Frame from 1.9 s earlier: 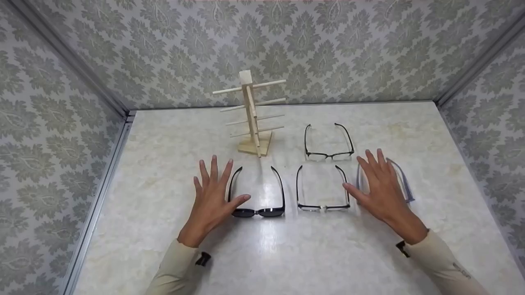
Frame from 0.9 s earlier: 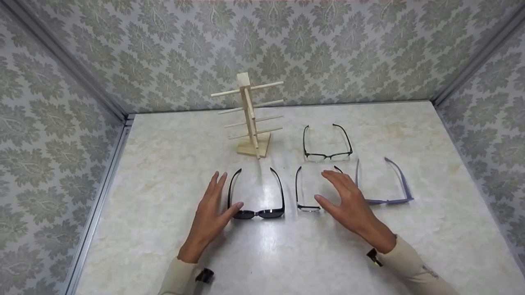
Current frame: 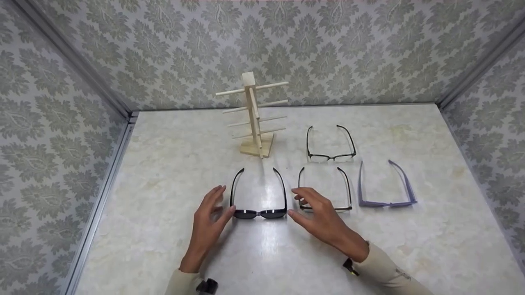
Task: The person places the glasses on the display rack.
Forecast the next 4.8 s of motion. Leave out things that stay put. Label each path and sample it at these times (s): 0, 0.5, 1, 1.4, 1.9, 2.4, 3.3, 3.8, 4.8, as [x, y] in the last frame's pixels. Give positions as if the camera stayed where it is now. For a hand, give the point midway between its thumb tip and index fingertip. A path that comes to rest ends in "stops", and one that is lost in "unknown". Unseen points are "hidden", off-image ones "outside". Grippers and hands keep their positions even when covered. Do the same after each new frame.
black sunglasses: [258, 214] [258, 214] [258, 213] [258, 210] [262, 202] [268, 195] [271, 178] [270, 171] [263, 158]
left hand: [226, 195] [230, 198] [233, 200] [232, 199] [236, 191] [241, 184] [243, 168] [242, 161] [237, 148]
right hand: [284, 200] [276, 202] [275, 201] [276, 198] [281, 190] [286, 181] [289, 164] [287, 157] [281, 143]

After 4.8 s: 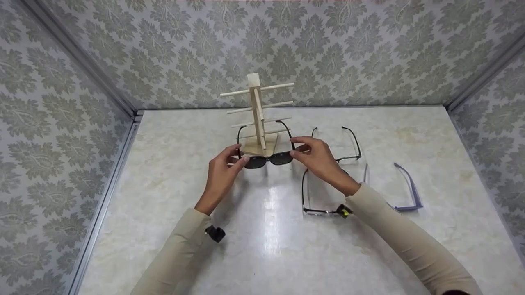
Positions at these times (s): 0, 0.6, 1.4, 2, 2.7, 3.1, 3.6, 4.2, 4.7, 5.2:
left hand: [241, 149] [239, 144] [239, 145] [237, 143] [234, 158] [244, 165] [256, 172] [268, 180] [280, 186] [294, 193]
right hand: [285, 145] [282, 140] [281, 140] [281, 140] [302, 146] [312, 155] [326, 167] [338, 184] [342, 192] [342, 199]

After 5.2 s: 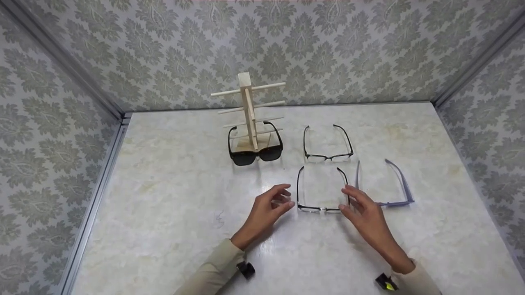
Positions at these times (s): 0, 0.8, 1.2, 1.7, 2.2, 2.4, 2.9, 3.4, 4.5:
thin-framed glasses with silver bridge: [323, 210] [323, 209] [322, 209] [316, 203] [308, 199] [305, 196] [298, 195] [290, 193] [271, 181]
left hand: [288, 193] [299, 197] [298, 197] [291, 190] [283, 185] [279, 184] [271, 184] [263, 183] [241, 173]
right hand: [335, 197] [335, 202] [335, 202] [332, 198] [326, 193] [322, 190] [315, 186] [309, 183] [290, 169]

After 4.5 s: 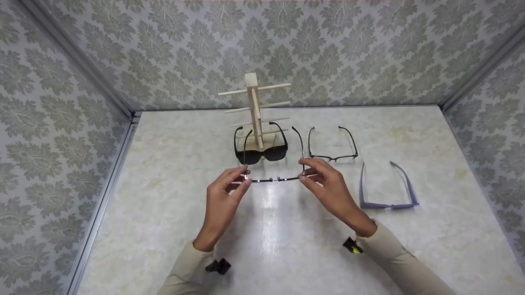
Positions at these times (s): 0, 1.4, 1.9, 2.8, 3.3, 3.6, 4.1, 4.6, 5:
thin-framed glasses with silver bridge: [275, 179] [266, 158] [263, 151] [262, 146] stops
left hand: [246, 171] [236, 150] [234, 144] [234, 138] [234, 138] [234, 138] [226, 145] [240, 164] [261, 176]
right hand: [294, 168] [285, 145] [281, 137] [278, 132] [278, 132] [277, 132] [292, 133] [313, 146] [332, 156]

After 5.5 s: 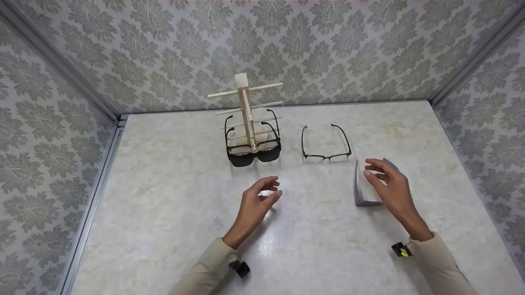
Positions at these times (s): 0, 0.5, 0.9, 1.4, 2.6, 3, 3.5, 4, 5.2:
purple glasses: [383, 203] [383, 203] [383, 203] [383, 203] [383, 203] [379, 202] [375, 200] [366, 196] [346, 194]
left hand: [276, 183] [295, 186] [313, 189] [331, 191] [355, 194] [352, 192] [349, 189] [338, 185] [316, 184]
right hand: [359, 164] [384, 172] [394, 181] [397, 190] [396, 193] [394, 192] [390, 190] [383, 186] [363, 182]

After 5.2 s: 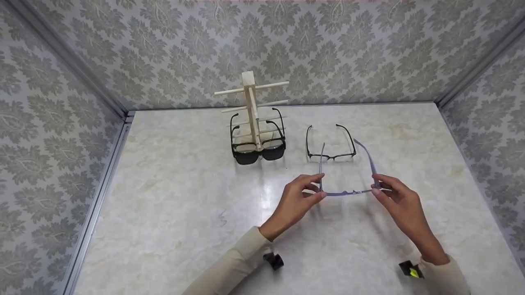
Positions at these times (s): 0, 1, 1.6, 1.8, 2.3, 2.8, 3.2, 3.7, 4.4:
purple glasses: [349, 193] [331, 191] [318, 188] [314, 187] [303, 182] [291, 179] [281, 173] [272, 161] [267, 152]
left hand: [320, 183] [301, 181] [287, 178] [282, 176] [270, 173] [257, 170] [247, 165] [238, 153] [232, 142]
right hand: [367, 182] [351, 179] [340, 175] [336, 174] [326, 170] [314, 165] [304, 158] [296, 145] [291, 136]

